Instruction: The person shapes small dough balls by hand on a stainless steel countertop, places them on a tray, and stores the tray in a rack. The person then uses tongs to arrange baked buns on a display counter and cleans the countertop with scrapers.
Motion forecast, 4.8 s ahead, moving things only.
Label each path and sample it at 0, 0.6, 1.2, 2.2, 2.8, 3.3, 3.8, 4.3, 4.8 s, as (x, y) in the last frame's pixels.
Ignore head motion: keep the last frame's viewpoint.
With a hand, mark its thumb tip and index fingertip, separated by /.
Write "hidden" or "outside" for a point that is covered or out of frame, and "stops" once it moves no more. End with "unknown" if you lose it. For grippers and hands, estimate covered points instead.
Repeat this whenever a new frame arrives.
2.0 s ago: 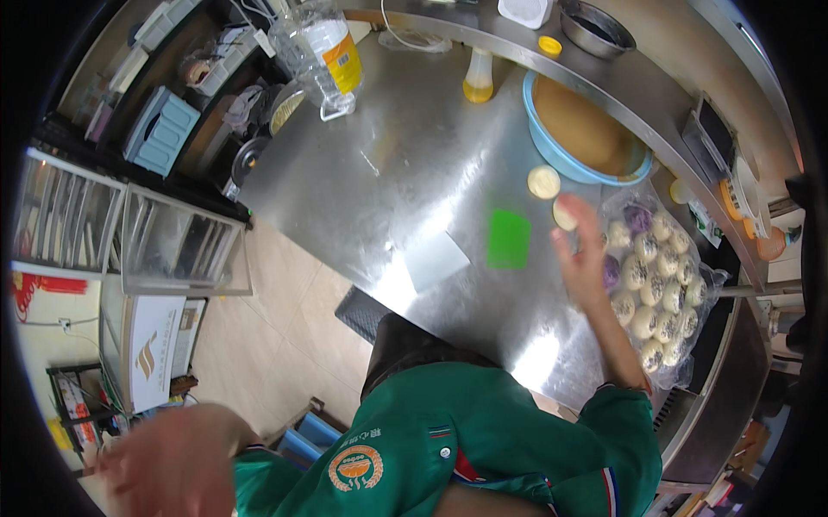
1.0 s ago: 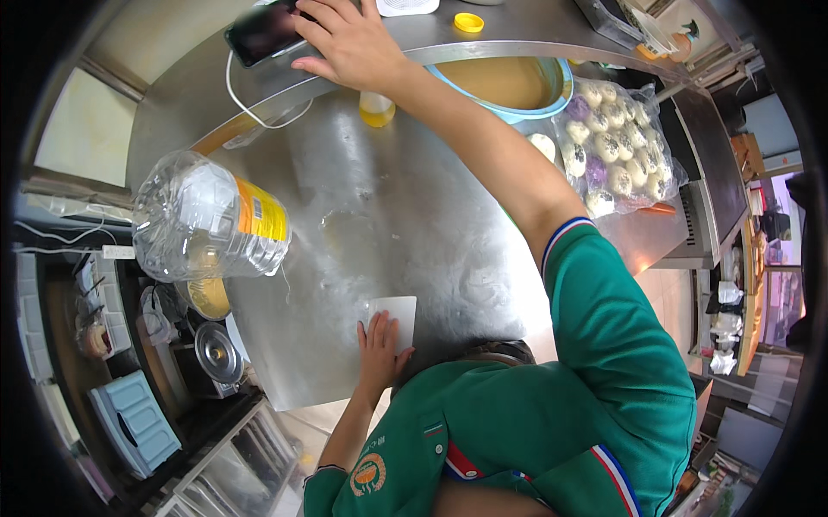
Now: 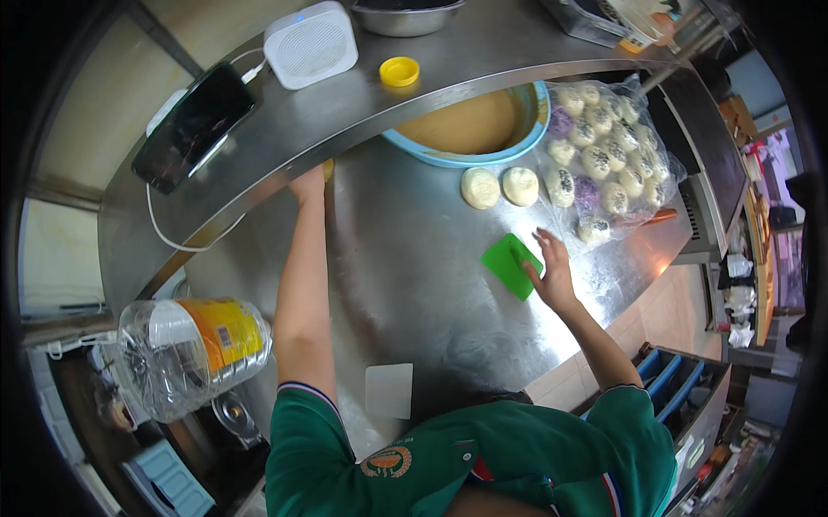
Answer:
white plastic scraper: (388, 390) (396, 390) (388, 382) (322, 391) (327, 342) (326, 343) (344, 205) (363, 184) (345, 252)
green plastic scraper: (512, 265) (504, 270) (517, 255) (317, 289) (358, 295) (358, 301) (404, 161) (418, 147) (441, 184)
blue plastic basin: (468, 123) (448, 130) (385, 146) stops
squeeze bottle of yellow oil: (325, 169) (282, 175) stops
left hand: (317, 141)/(297, 137) (391, 378)/(370, 349) (399, 402)/(352, 379) (324, 402)/(314, 400) (331, 354)/(326, 353) (331, 354)/(326, 349) (326, 196)/(331, 196) (330, 165)/(332, 164) (345, 260)/(340, 251)
right hand: (525, 263)/(536, 232) (480, 156)/(499, 141) (517, 274)/(533, 227) (336, 272)/(322, 268) (370, 286)/(370, 269) (372, 293)/(369, 282) (417, 142)/(421, 140) (422, 124)/(430, 128) (451, 167)/(445, 152)

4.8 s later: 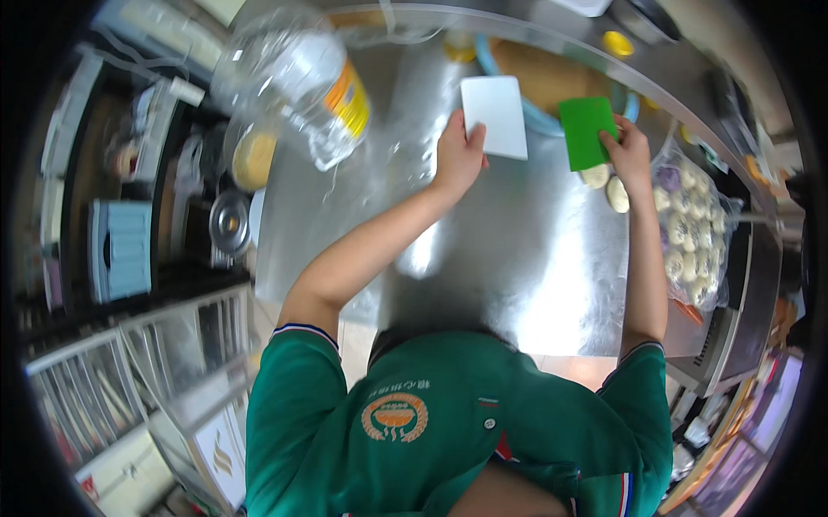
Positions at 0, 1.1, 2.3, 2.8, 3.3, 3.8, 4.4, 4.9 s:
white plastic scraper: (495, 116) (322, 191) (336, 202) (376, 192) (354, 205) (383, 201) (518, 84) (526, 110)
green plastic scraper: (589, 132) (418, 181) (378, 172) (407, 175) (462, 168) (416, 187) (566, 99) (571, 105)
left hand: (482, 127)/(480, 120) (329, 217)/(322, 202) (339, 234)/(332, 213) (376, 223)/(372, 202) (346, 216)/(336, 207) (378, 210)/(380, 205) (508, 77)/(507, 82) (526, 67)/(517, 69)
right hand: (599, 130)/(600, 118) (454, 182)/(437, 172) (395, 183)/(384, 177) (426, 182)/(415, 173) (473, 164)/(478, 153) (428, 184)/(428, 178) (582, 95)/(579, 99) (584, 92)/(588, 91)

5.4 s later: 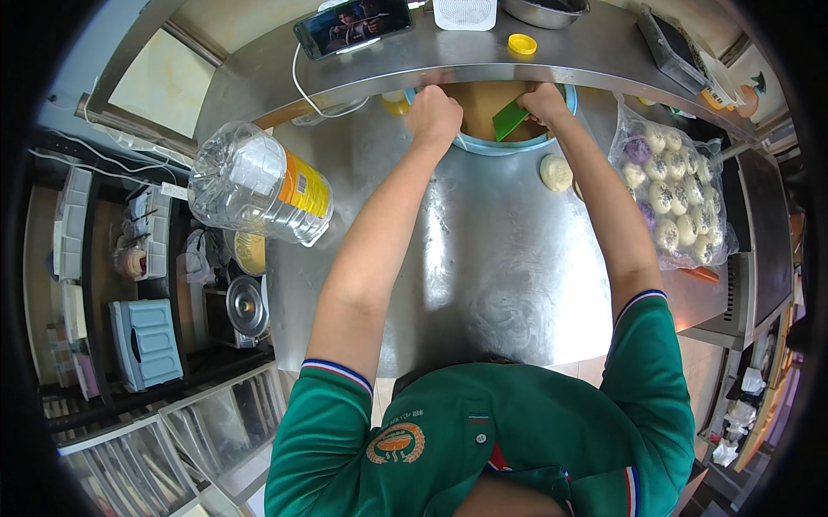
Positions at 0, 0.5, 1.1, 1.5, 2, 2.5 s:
white plastic scraper: (469, 137) (472, 132) (474, 133) (474, 133) (473, 133) (487, 134)
left hand: (446, 101)/(442, 106) (455, 105)/(448, 107) (455, 106)/(451, 106) (455, 106)/(451, 105) (453, 102)/(451, 110) (471, 96)/(465, 100)
right hand: (520, 101)/(523, 109) (522, 101)/(528, 109) (524, 104)/(530, 110) (523, 102)/(530, 108) (519, 100)/(524, 105) (499, 100)/(502, 87)

